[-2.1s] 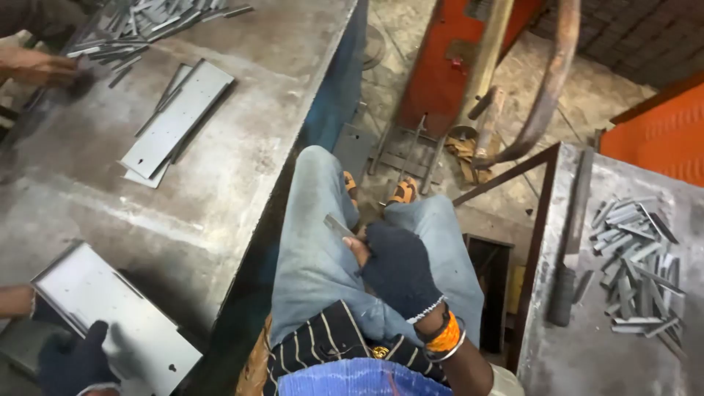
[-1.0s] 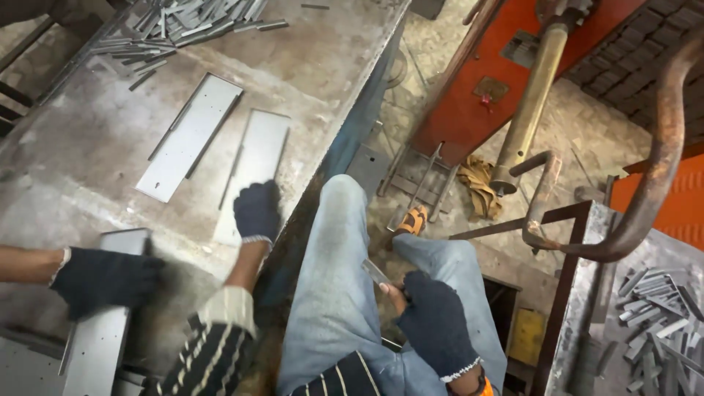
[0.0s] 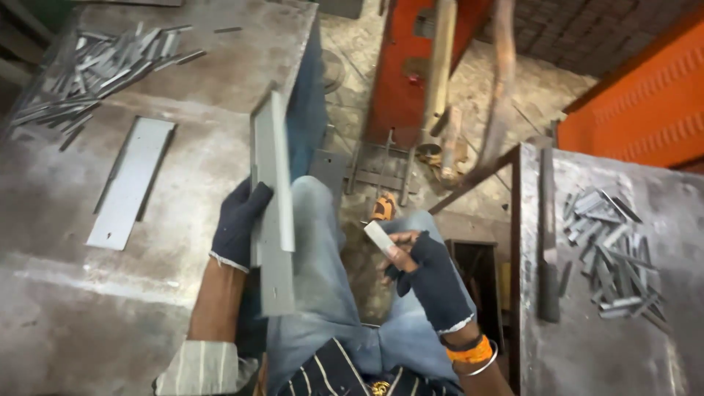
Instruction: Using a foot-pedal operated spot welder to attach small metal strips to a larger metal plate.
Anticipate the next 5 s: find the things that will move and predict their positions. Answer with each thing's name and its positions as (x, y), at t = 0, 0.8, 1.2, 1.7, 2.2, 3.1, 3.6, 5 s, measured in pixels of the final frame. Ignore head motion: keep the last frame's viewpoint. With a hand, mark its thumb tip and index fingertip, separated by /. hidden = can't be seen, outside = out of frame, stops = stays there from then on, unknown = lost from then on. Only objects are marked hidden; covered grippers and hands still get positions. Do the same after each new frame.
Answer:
grey flanged metal plate: (273, 204) (520, 281) (542, 274) (507, 259) (458, 258) (489, 245) (534, 236) (503, 190)
small narrow metal strip: hidden hidden hidden hidden (437, 236) (467, 217) (477, 202) (472, 202)
left hand: (266, 187)/(271, 176) (435, 244)/(433, 231) (437, 243)/(436, 226) (428, 242)/(429, 233) (412, 249)/(413, 239) (425, 242)/(414, 220) (436, 218)/(434, 193) (434, 170)/(435, 150)
right hand: (392, 246)/(385, 243) (570, 276)/(584, 283) (584, 277)/(592, 287) (457, 260)/(475, 265) (447, 246)/(452, 242) (464, 245)/(478, 210) (467, 226)/(477, 215) (466, 237)/(472, 238)

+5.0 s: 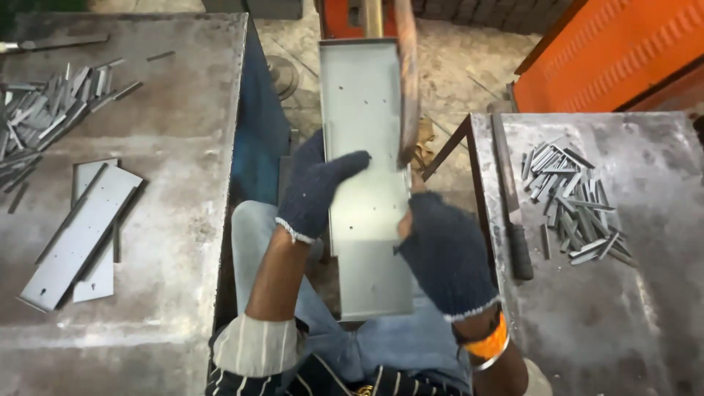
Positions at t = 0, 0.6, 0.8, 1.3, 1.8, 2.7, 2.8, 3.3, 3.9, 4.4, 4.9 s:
grey flanged metal plate: (367, 179) (246, 253) (177, 321) outside outside outside outside outside hidden hidden hidden
grey flanged metal plate: (83, 236) (83, 236) (83, 236) (83, 236) (83, 236) (144, 267) (148, 265) (143, 236) (341, 233) (418, 256) (397, 222)
small flat metal gauge piece: hidden hidden (243, 301) (235, 329) (269, 298) (268, 289) (268, 282) (285, 252) (469, 226) (437, 232) (399, 239)
left hand: (363, 159)/(363, 138) (280, 217)/(274, 197) (186, 304)/(178, 298) outside (148, 247)/(97, 242) (205, 253)/(120, 242) (199, 253)/(127, 241) (138, 220)/(156, 216) (313, 218)/(314, 208) (378, 225)/(371, 207) (380, 227)/(383, 220)
right hand: (408, 217)/(415, 216) (321, 230)/(334, 226) (261, 307)/(272, 300) (249, 335)/(264, 323) (279, 304)/(297, 300) (278, 294)/(285, 294) (278, 288)/(279, 285) (296, 259)/(298, 257) (468, 237)/(470, 231) (547, 227)/(556, 227) (396, 242)/(406, 231)

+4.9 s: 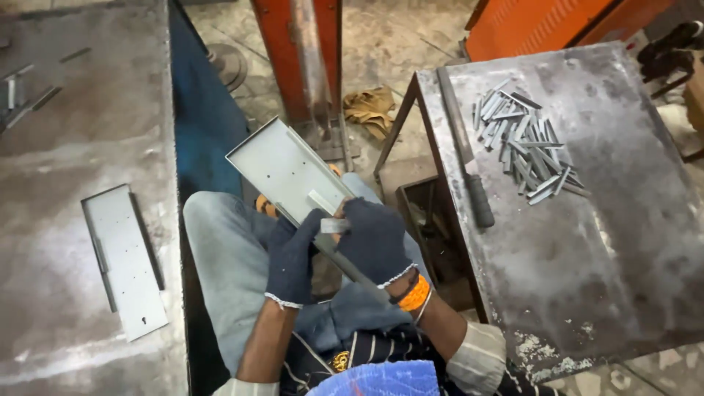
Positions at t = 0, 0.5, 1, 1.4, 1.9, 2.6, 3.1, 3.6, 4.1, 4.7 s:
grey flanged metal plate: (310, 209) (295, 225) (277, 216) (252, 223) (255, 211) (280, 200) (287, 201) (291, 180) (285, 160) (278, 149)
small narrow metal strip: (321, 201) (318, 201) (301, 212) (325, 196) (328, 175) (339, 150) (343, 143) (344, 151) (338, 130) (338, 130)
left hand: (313, 216)/(319, 208) (303, 222)/(308, 211) (302, 220)/(304, 212) (290, 216)/(287, 205) (306, 216)/(297, 200) (302, 183)/(304, 166) (304, 181)/(306, 165) (301, 170)/(297, 147) (292, 149)/(288, 126) (288, 149)/(286, 117)
right hand: (332, 229)/(340, 216) (329, 205)/(335, 203) (311, 222)/(312, 219) (324, 196)/(337, 167) (331, 196)/(331, 165) (338, 171)/(351, 168) (339, 168)/(358, 172) (344, 181)/(346, 146) (345, 172)/(352, 163) (342, 162)/(351, 163)

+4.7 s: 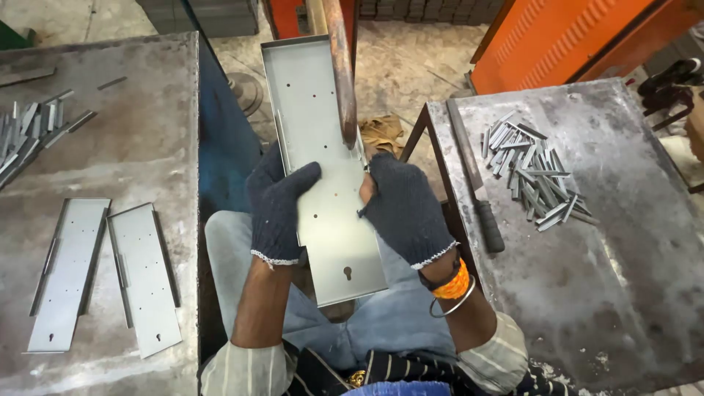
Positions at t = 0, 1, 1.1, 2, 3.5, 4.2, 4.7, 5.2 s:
grey flanged metal plate: (144, 279) (144, 279) (144, 279) (144, 279) (163, 281) (219, 252) (367, 240) (380, 240)
grey flanged metal plate: (324, 172) (311, 198) (306, 200) outside outside outside hidden hidden
small flat metal gauge piece: hidden hidden hidden (160, 388) (204, 297) (328, 234) (482, 187) (483, 189)
small narrow metal strip: (361, 152) (358, 177) (354, 175) hidden hidden hidden hidden hidden
left hand: (314, 169)/(311, 139) (310, 193)/(310, 166) (305, 192)/(302, 166) outside (193, 283)/(116, 286) (200, 237)/(203, 224) (350, 217)/(352, 210) (362, 221)/(365, 214)
right hand: (365, 182)/(373, 182) (363, 207)/(369, 210) (364, 211)/(372, 213) (172, 394)/(192, 374) (210, 299)/(216, 298) (332, 235)/(331, 232) (478, 198)/(496, 209) (505, 176)/(515, 178)

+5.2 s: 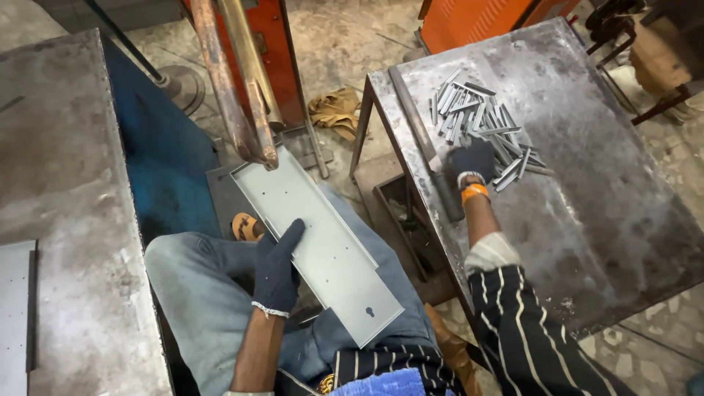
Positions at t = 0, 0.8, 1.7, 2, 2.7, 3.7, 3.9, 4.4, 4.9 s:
grey flanged metal plate: (317, 245) (252, 264) (107, 338) (40, 355) outside hidden hidden outside outside
small flat metal gauge piece: (437, 163) (304, 231) hidden hidden hidden hidden hidden hidden outside
small narrow metal strip: hidden (271, 226) (268, 224) (275, 211) (282, 188) (275, 191) (273, 192) hidden hidden
left hand: (297, 226)/(303, 217) (279, 238)/(283, 231) (253, 262)/(253, 249) (252, 251)/(249, 233) (247, 224)/(246, 206) (212, 166)/(217, 151) (224, 194)/(229, 177) (149, 300)/(139, 291) outside
right hand: (457, 146)/(467, 147) (295, 237)/(303, 221) (284, 249)/(274, 220) (293, 241)/(282, 205) (292, 224)/(306, 225) (281, 216)/(289, 203) (291, 251)/(294, 241) (186, 290)/(206, 277) outside

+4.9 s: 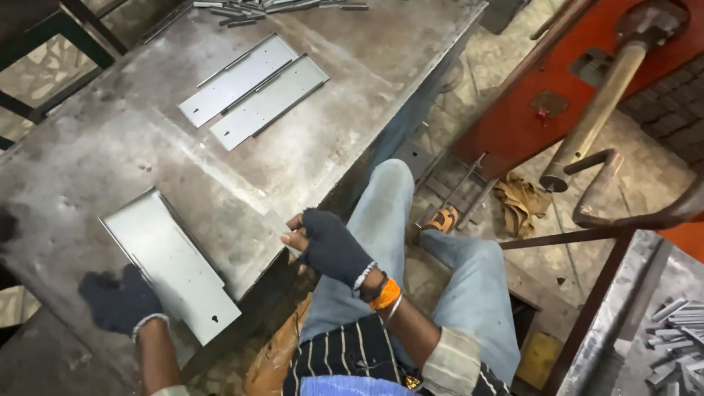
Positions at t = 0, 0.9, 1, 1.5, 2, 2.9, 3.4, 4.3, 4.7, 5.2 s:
grey flanged metal plate: (269, 102) (310, 146) (318, 150) (329, 151) (468, 253) (593, 368) (593, 349) (520, 290) (537, 279) (607, 284)
small flat metal gauge piece: (279, 228) (349, 196) (349, 197) (382, 181) (504, 253) (611, 333) (600, 349) hidden hidden hidden
small narrow metal strip: hidden hidden hidden hidden hidden hidden hidden (545, 283) (567, 272) (630, 258)
left hand: (130, 270)/(109, 277) (322, 174)/(301, 141) (326, 180)/(289, 131) (345, 163)/(297, 130) (454, 214)/(458, 215) (576, 331)/(576, 310) (568, 311)/(566, 308) (488, 274)/(485, 256) (506, 274)/(502, 249) (577, 256)/(576, 234)
right hand: (283, 237)/(287, 233) (352, 200)/(352, 204) (351, 202)/(351, 207) (387, 187)/(385, 184) (505, 259)/(502, 260) (652, 339)/(659, 355) (595, 345)/(610, 358) (545, 301)/(584, 301) (556, 290)/(583, 266) (617, 278)/(625, 283)

